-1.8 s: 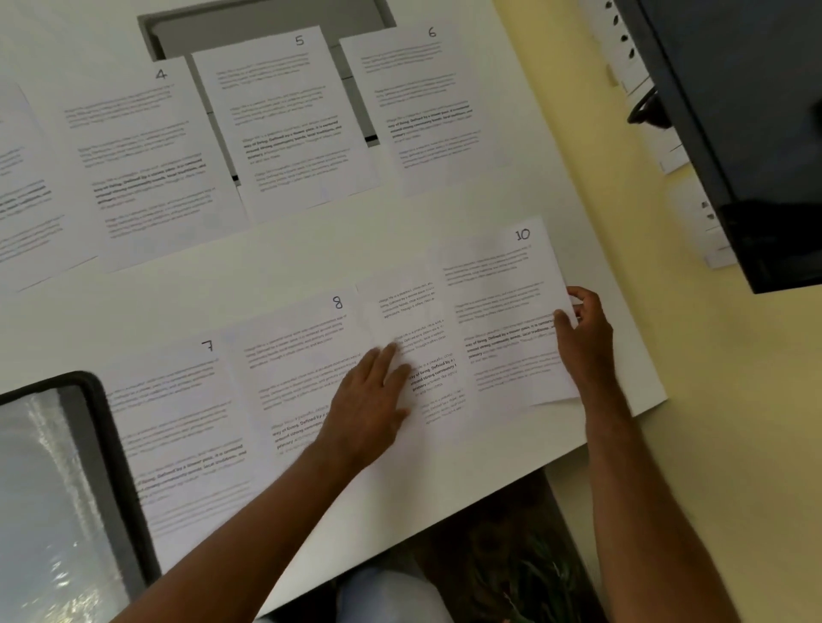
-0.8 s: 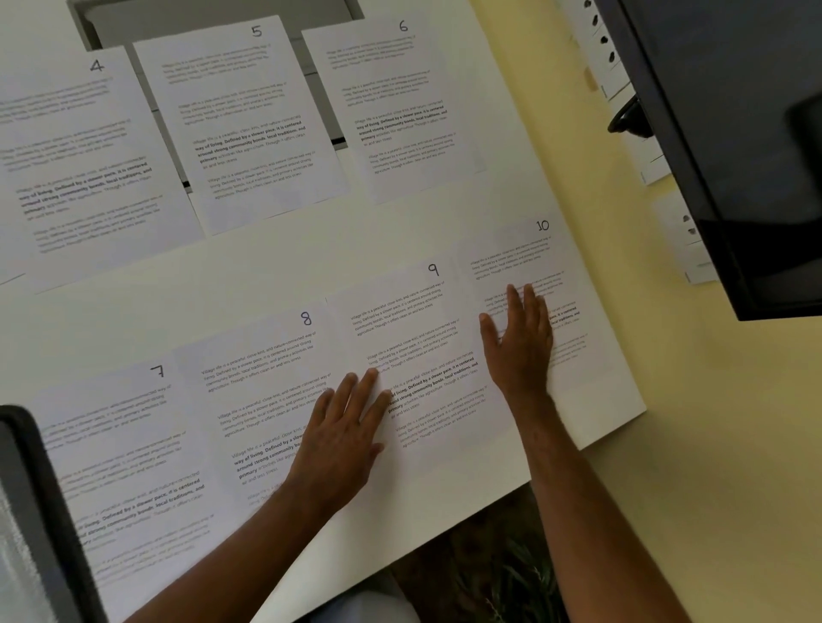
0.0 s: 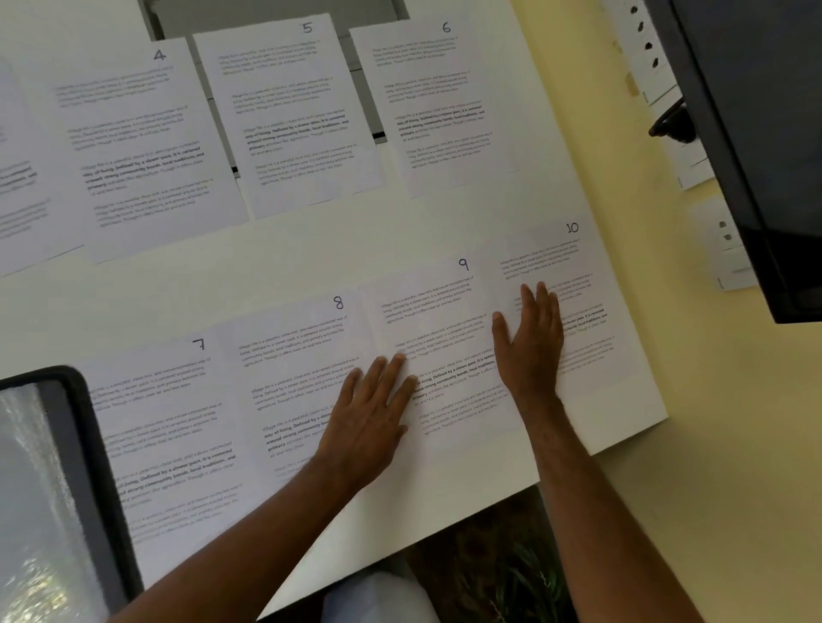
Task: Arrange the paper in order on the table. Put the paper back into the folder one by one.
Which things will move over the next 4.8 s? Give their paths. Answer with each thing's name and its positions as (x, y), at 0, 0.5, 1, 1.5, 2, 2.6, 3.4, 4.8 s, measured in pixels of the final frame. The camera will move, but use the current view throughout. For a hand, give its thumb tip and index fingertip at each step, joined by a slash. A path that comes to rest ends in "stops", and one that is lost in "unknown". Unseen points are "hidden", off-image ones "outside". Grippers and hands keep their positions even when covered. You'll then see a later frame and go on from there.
left hand: (402, 431)/(404, 378) (196, 392)/(163, 351) outside outside outside outside outside outside
right hand: (499, 316)/(529, 290) (327, 317)/(346, 275) (3, 358)/(29, 297) outside outside outside outside outside

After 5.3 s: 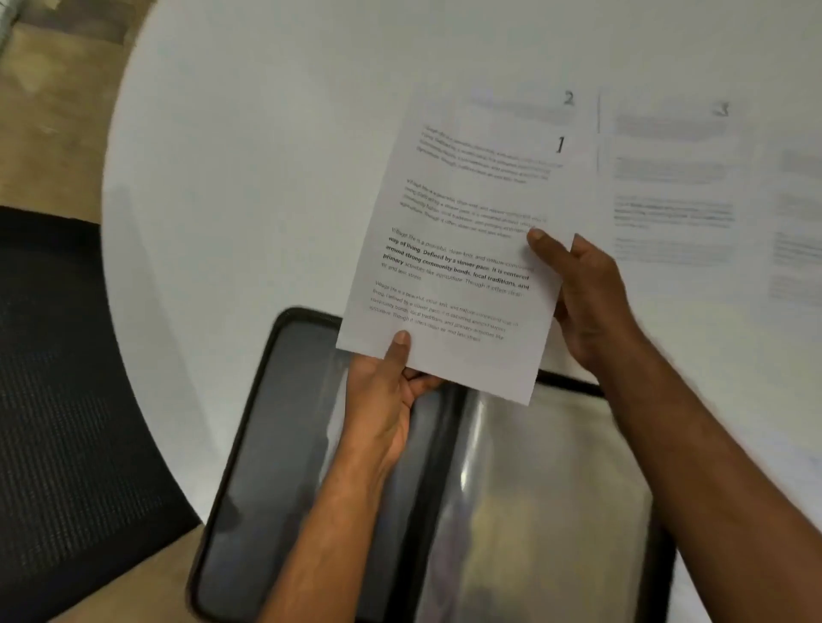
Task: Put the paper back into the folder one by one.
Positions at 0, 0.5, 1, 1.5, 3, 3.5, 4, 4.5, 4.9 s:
printed sheet numbered 1: (462, 244) (642, 359) (723, 371) (715, 378) (742, 373) (734, 349) (730, 300) (684, 296) (663, 306)
clear plastic folder sleeve: (546, 533) (546, 533) (546, 533) (546, 533) (546, 533) (546, 533) (550, 546) stops
left hand: (412, 339)/(407, 312) (560, 440)/(545, 406) (530, 465)/(517, 413) (526, 453)/(531, 404) (551, 427)/(552, 413) (565, 431)/(572, 416) (578, 428)/(575, 431) (583, 425)/(579, 431) (584, 408)/(584, 411)
right hand: (536, 245)/(532, 234) (675, 395)/(678, 373) (746, 417)/(755, 402) (732, 413)/(749, 403) (765, 417)/(769, 405) (740, 398)/(739, 381) (723, 356)/(730, 343) (681, 361)/(696, 341) (664, 364)/(677, 341)

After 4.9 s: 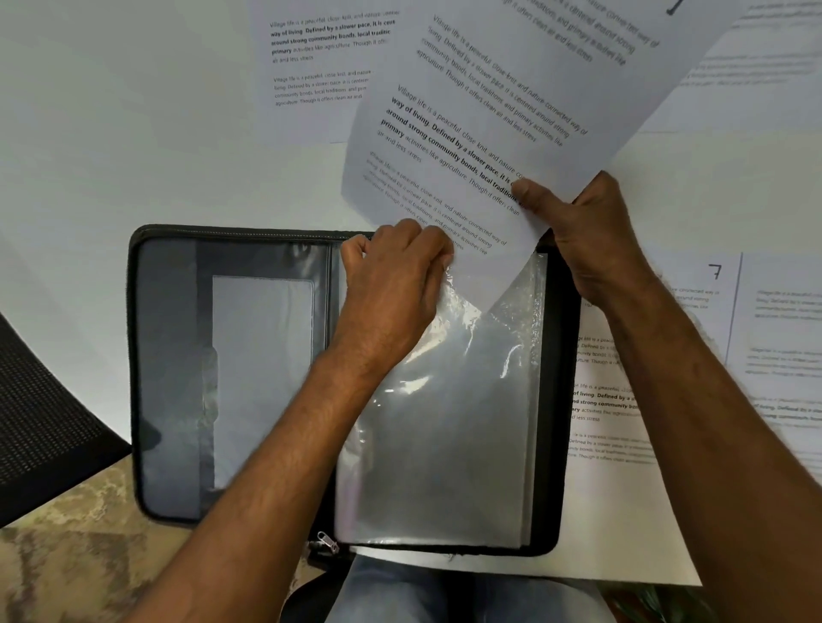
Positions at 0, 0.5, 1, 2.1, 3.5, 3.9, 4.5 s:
printed sheet numbered 1: (507, 116) (498, 130) (494, 128) (445, 200) (439, 263) (435, 298) (433, 328)
left hand: (438, 254)/(443, 258) (404, 239)/(392, 262) (352, 227)/(344, 258) (352, 200)/(353, 210) (353, 211)/(343, 241) (360, 206)/(350, 231) (360, 204)/(350, 230)
right hand: (515, 185)/(528, 155) (514, 190)/(521, 160) (513, 184)/(517, 152) (489, 229)/(477, 198) (483, 209)/(478, 187) (482, 226)/(475, 197) (482, 209)/(484, 222)

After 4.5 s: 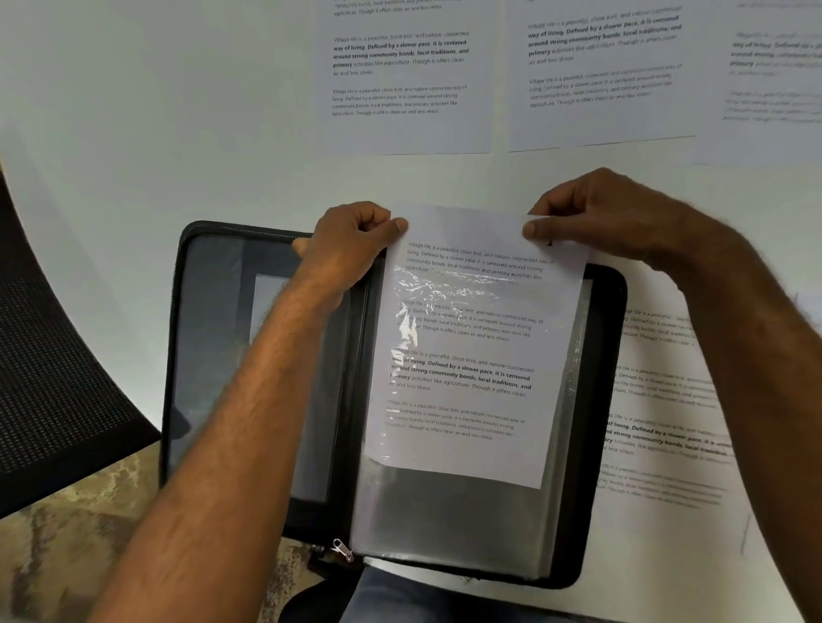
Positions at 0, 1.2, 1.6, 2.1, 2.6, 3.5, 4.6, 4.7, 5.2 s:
printed sheet numbered 1: (473, 344) (460, 419) (456, 431) (456, 435) (461, 434) (266, 424) (289, 393) stops
clear plastic folder sleeve: (466, 417) (465, 409) (464, 412) (464, 412) (468, 408) (275, 397) (290, 374) (288, 380) (288, 380)
left hand: (408, 216)/(394, 240) (424, 246)/(406, 254) (420, 246)/(403, 254) (415, 237)/(403, 258) (414, 314)/(385, 261) (157, 307)/(238, 323) (318, 357)/(297, 310) (356, 358)/(346, 316) (367, 301)/(362, 265)
right hand: (528, 229)/(530, 242) (480, 306)/(476, 305) (485, 316)/(481, 319) (498, 296)/(505, 296) (548, 344)/(571, 307) (290, 400)/(274, 365) (378, 381)/(362, 345) (404, 371)/(393, 333) (461, 318)/(451, 277)

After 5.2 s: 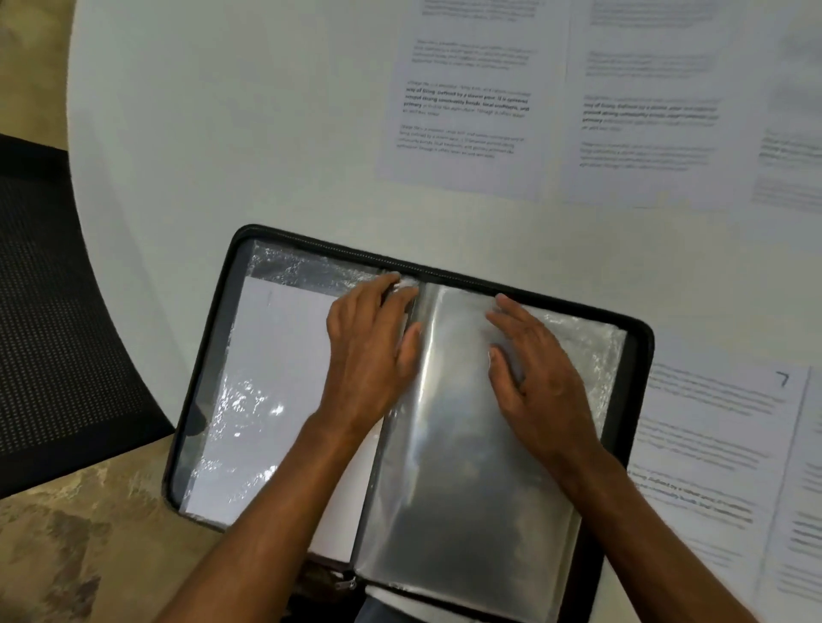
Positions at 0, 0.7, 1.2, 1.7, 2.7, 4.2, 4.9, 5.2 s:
printed sheet numbered 2: (470, 83) (470, 83) (470, 83) (475, 83) (469, 114) (656, 322) (689, 279) (694, 249)
left hand: (410, 320)/(409, 286) (420, 136)/(369, 106) (459, 132)/(396, 97) (437, 159)/(390, 80) (390, 194)/(400, 178) (498, 382)/(491, 325) (496, 331)/(496, 321) (495, 319)/(497, 311)
right hand: (500, 348)/(496, 308) (490, 159)/(534, 102) (475, 151)/(522, 103) (492, 145)/(522, 103) (563, 155)/(600, 123) (700, 374)/(716, 354) (721, 341)/(734, 326) (714, 320)/(711, 311)

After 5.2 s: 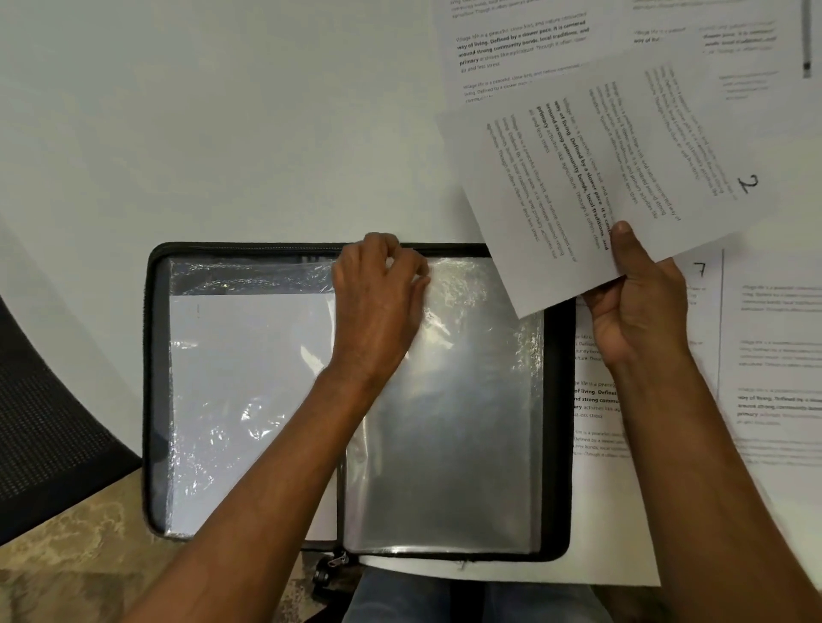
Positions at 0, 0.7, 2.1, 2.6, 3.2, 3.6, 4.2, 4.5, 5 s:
printed sheet numbered 2: (597, 167) (585, 117) (489, 148) (477, 158) (489, 149) (494, 150) (441, 218) (437, 234) (443, 267)
left hand: (413, 279)/(414, 271) (413, 289)/(422, 287) (398, 255)/(375, 262) (352, 227)/(350, 227) (363, 236)/(355, 251) (363, 239)/(356, 252) (363, 219)/(348, 243) (365, 227)/(347, 247) (370, 229)/(355, 248)
right hand: (610, 228)/(614, 221) (572, 184)/(588, 173) (512, 201)/(513, 176) (510, 198)/(511, 177) (516, 194)/(520, 169) (518, 191)/(523, 169) (489, 229)/(482, 206) (491, 211)/(483, 206) (485, 218)/(483, 205)

